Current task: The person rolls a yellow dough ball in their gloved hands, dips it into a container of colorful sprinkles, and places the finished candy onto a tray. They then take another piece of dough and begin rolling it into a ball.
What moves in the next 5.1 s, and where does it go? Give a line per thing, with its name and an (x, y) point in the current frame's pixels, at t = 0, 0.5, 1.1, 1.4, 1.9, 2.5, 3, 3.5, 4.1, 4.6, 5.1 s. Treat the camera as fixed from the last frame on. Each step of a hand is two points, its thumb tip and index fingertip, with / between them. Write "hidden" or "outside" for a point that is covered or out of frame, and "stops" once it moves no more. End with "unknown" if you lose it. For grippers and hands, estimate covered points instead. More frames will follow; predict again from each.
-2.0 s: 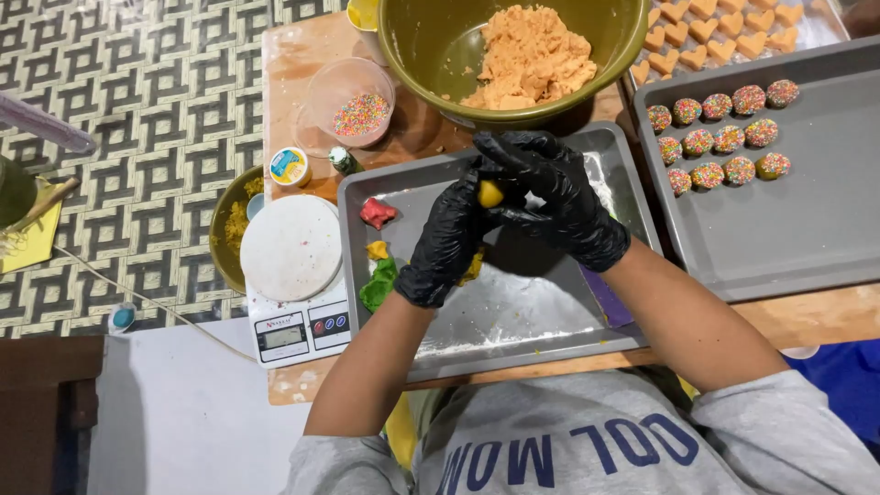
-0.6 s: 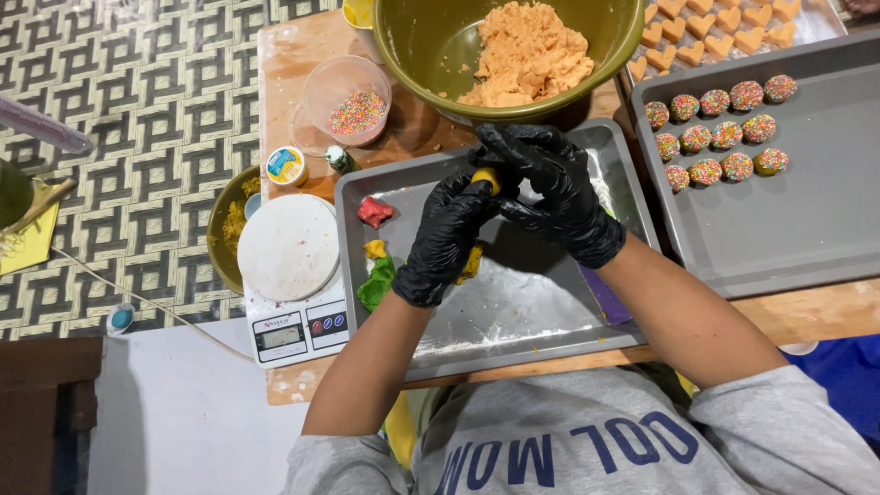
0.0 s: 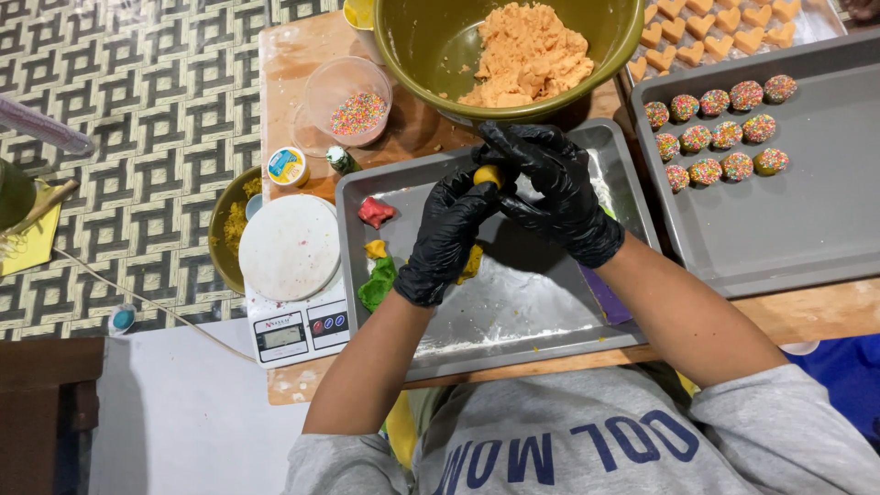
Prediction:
left hand: (495, 177)/(489, 163) (495, 172)/(487, 162) (498, 175)/(494, 160) (502, 174)/(496, 160) (491, 175)/(488, 168) (491, 172)/(489, 163) (489, 171)/(488, 174) (491, 170)/(491, 174) (442, 146)/(485, 160) (491, 176)/(486, 167) (501, 173)/(493, 167)
right hand: (479, 186)/(491, 128) (485, 190)/(490, 133) (480, 186)/(488, 120) (477, 202)/(484, 142) (480, 186)/(480, 139) (486, 183)/(480, 139) (484, 186)/(487, 142) (489, 184)/(488, 140) (478, 189)/(483, 143) (478, 195)/(480, 141) (479, 196)/(477, 150)

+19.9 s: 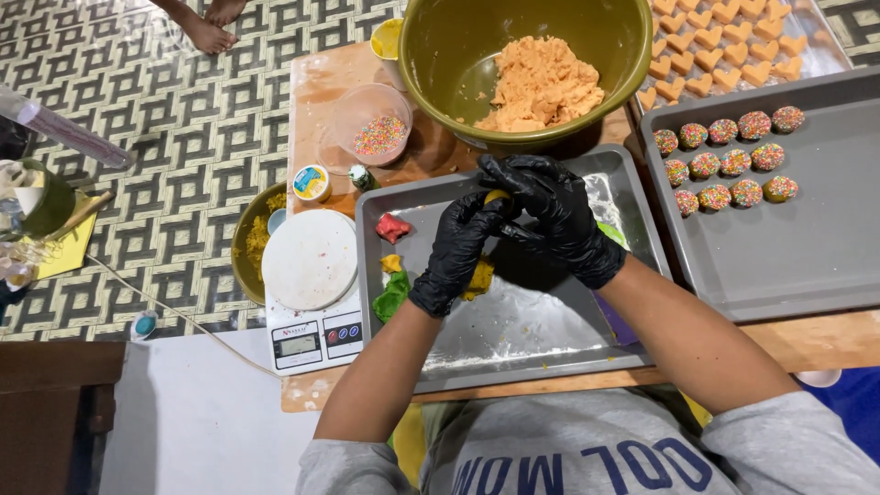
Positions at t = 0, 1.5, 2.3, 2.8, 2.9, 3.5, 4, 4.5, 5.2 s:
right hand: (479, 215)/(484, 170) (486, 210)/(485, 172) (483, 214)/(486, 171) (489, 210)/(490, 171) (489, 209)/(490, 171) (486, 208)/(485, 172) (483, 208)/(486, 173) (490, 198)/(491, 171) (488, 209)/(485, 173)

